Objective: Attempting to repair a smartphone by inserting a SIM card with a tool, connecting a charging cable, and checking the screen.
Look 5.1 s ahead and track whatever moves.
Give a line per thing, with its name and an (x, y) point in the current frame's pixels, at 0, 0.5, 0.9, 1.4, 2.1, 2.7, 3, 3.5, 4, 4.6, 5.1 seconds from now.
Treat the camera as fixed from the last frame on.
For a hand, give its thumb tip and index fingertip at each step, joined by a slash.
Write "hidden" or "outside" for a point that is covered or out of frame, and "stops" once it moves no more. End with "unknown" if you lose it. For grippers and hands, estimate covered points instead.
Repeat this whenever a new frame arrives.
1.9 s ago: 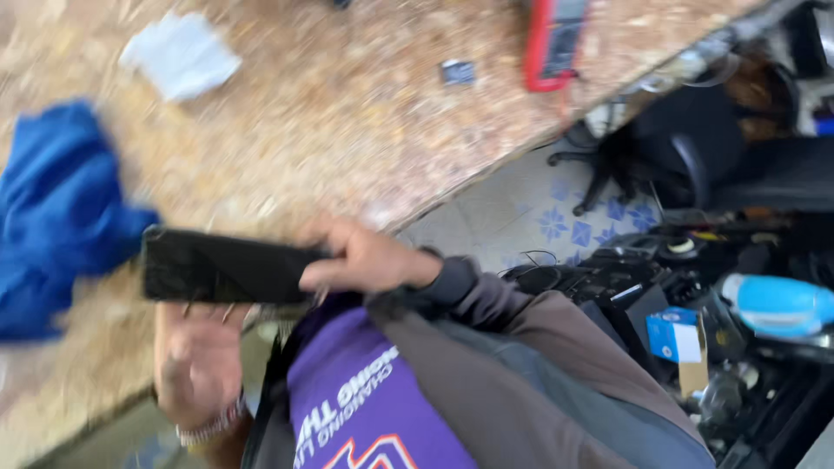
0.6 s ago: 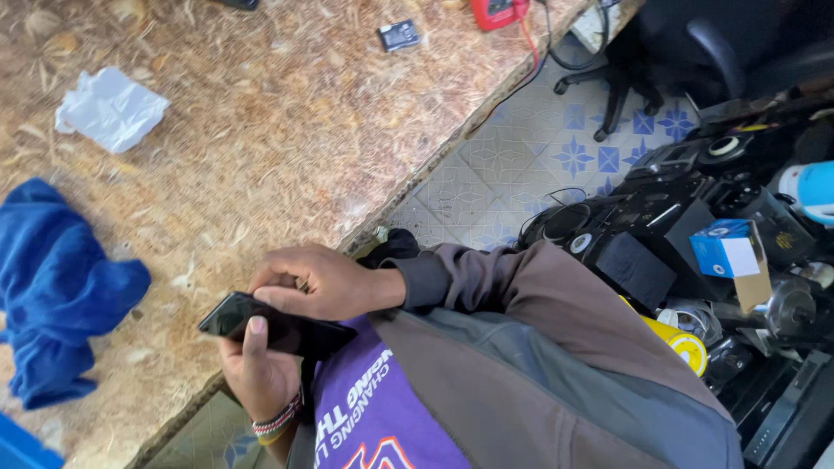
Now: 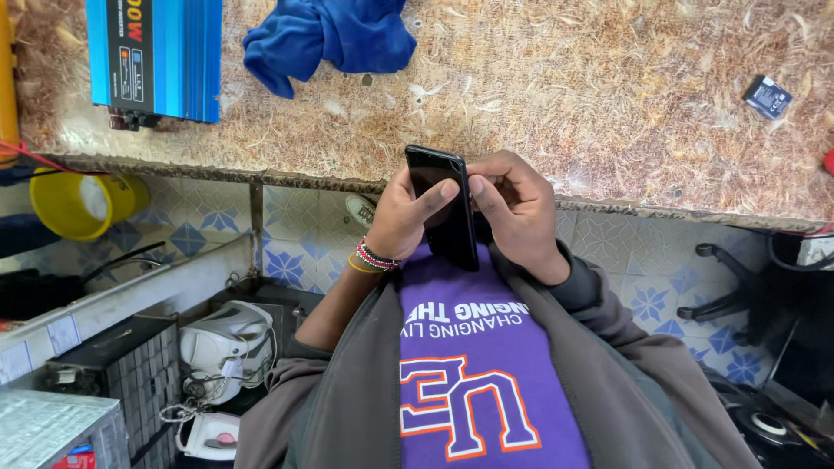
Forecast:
black smartphone: (443, 208) (437, 203) (465, 190) (388, 149) (382, 151) (378, 143) (393, 139) (417, 153) (431, 186) (434, 296) (603, 294)
left hand: (455, 187)/(449, 171) (446, 182)/(443, 162) (438, 207)/(454, 172) (433, 181)/(398, 141) (420, 174)/(373, 131) (407, 169)/(351, 130) (413, 173)/(355, 145) (451, 188)/(384, 178) (454, 243)/(392, 221) (444, 361)/(394, 321) (624, 346)/(591, 288)
right hand: (473, 178)/(467, 167) (469, 180)/(462, 164) (515, 149)/(505, 161) (440, 219)/(441, 192) (453, 201)/(452, 194) (450, 180)/(449, 175) (448, 182)/(453, 170) (469, 178)/(475, 170) (482, 206)/(487, 207) (469, 319)/(473, 321) (593, 332)/(602, 332)

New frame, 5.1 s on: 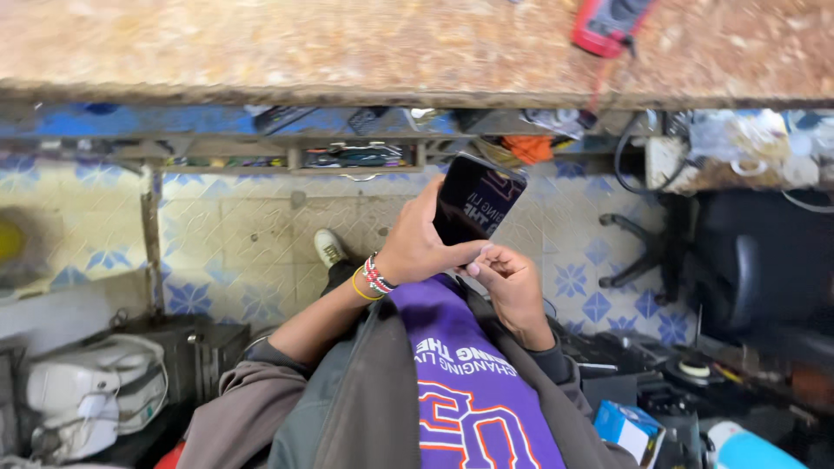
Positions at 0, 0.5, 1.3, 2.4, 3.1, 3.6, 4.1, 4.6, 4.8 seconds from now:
black smartphone: (474, 211) (595, 224) (683, 187) (720, 235) (705, 225) (713, 231) stops
left hand: (485, 243)/(461, 193) (612, 253)/(621, 201) (687, 225)/(695, 174) (737, 253)/(706, 215) (715, 246)/(701, 215) (727, 256)/(713, 224) stops
right hand: (466, 264)/(475, 264) (566, 281)/(569, 285) (674, 246)/(671, 240) (826, 278)/outside (827, 280)/(812, 276) (798, 286)/(798, 281) (796, 286)/(798, 279) (790, 285)/(789, 278) (788, 285)/(784, 279)

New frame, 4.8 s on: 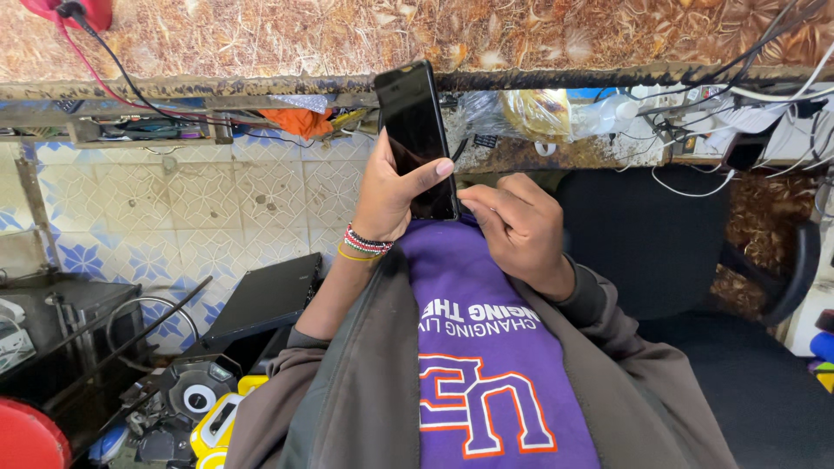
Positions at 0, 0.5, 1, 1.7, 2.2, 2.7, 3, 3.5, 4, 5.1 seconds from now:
black smartphone: (417, 141) (414, 149) (402, 148) (399, 143) (396, 132) (399, 132) (393, 131) (399, 134) (398, 134) (427, 149)
left hand: (446, 164)/(423, 129) (445, 171)/(418, 133) (420, 163)/(402, 139) (434, 160)/(402, 124) (443, 148)/(389, 107) (444, 149)/(396, 117) (439, 149)/(388, 114) (436, 145)/(394, 117) (432, 143)/(397, 120) (450, 166)/(425, 137)
right hand: (471, 196)/(463, 189) (605, 152)/(584, 137) (779, 152)/(784, 145) outside (461, 175)/(453, 171) (465, 173)/(461, 170) (473, 172)/(461, 166) (468, 172)/(450, 170) (459, 177)/(450, 168) (464, 162)/(459, 162)

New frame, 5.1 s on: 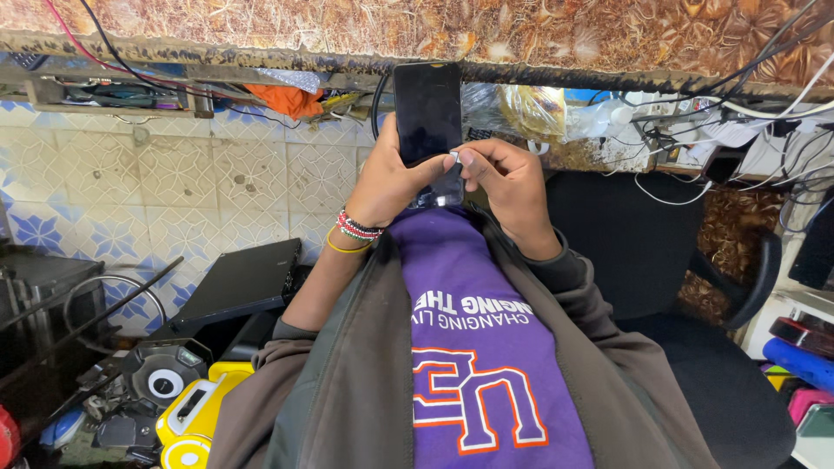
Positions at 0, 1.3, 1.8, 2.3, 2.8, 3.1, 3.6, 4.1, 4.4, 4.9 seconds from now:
black smartphone: (429, 134) (424, 134) (428, 134) (429, 142) (427, 143) (421, 138) (417, 137) (418, 136) (416, 134) (407, 128)
small SIM tray: (456, 155) (451, 153) (450, 159) (451, 160) (453, 164) (455, 188) (451, 199) (449, 200) hidden hidden
white SIM card: (440, 201) (442, 194) (436, 198) (429, 201) (424, 203) (420, 198) (416, 197) (420, 195) (417, 195) (413, 188)
left hand: (452, 154)/(426, 122) (442, 151)/(422, 119) (442, 155)/(425, 119) (446, 157)/(430, 124) (444, 156)/(428, 134) (441, 152)/(423, 124) (436, 149)/(420, 119) (438, 148)/(420, 121) (436, 141)/(418, 114) (425, 133)/(405, 113)
right hand: (466, 150)/(460, 150) (457, 159)/(457, 150) (454, 162)/(458, 153) (458, 166)/(459, 160) (462, 169)/(463, 168) (462, 191)/(463, 189) (459, 200)/(459, 198) (450, 198)/(450, 197) (465, 192)/(446, 197) (442, 182)/(451, 172)

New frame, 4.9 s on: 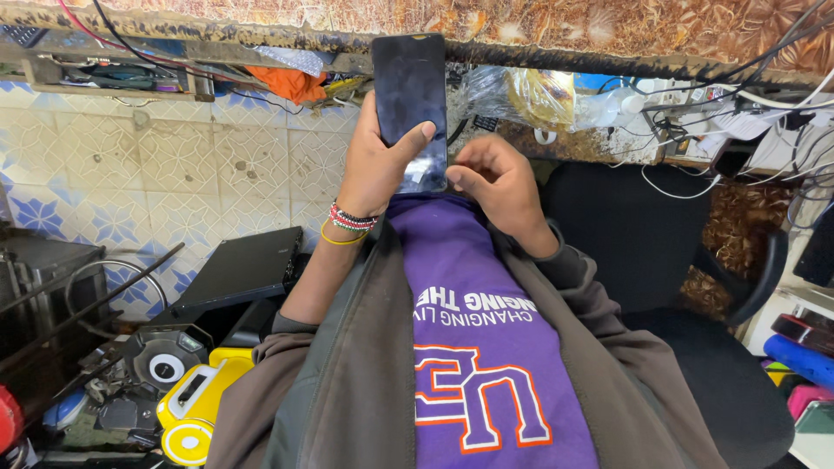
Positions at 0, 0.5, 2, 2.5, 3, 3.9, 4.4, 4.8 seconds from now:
black smartphone: (412, 115) (411, 112) outside stops
small black feature phone with open back: hidden hidden hidden hidden hidden (264, 9) (303, 14) (296, 13)
left hand: (431, 120)/(410, 99) (411, 116)/(405, 104) (363, 47)/(319, 6) unknown
right hand: (447, 171)/(456, 161) (421, 187)/(418, 182) (444, 108)/(443, 108) (376, 46)/(386, 42) (337, 34)/(342, 25) outside outside outside

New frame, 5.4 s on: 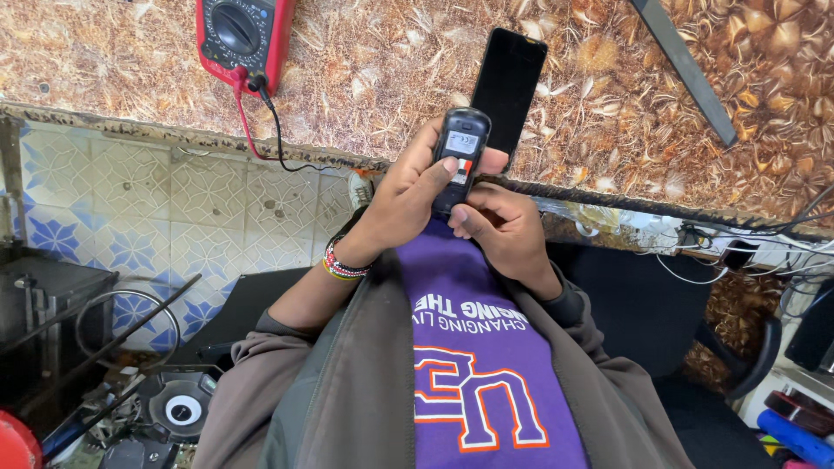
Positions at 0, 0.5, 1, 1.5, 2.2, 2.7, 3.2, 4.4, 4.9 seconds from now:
small black feature phone with open back: (459, 159) (459, 163) (449, 156) (449, 163) (457, 167) (457, 169) (459, 169) (457, 182) (461, 149)
left hand: (450, 156)/(471, 123) (464, 162)/(472, 110) (453, 176)/(460, 110) (452, 184)/(461, 123) (439, 201)/(462, 132) (447, 200)/(475, 124) (444, 206)/(474, 130) (440, 202)/(462, 159) (454, 148)/(481, 121)
right hand: (457, 207)/(451, 215) (459, 208)/(459, 225) (496, 173)/(485, 161) (503, 171)/(489, 169) (459, 187)/(464, 172) (460, 175)/(463, 167) (464, 180)/(470, 170) (484, 169)/(484, 175) (449, 194)/(453, 216)

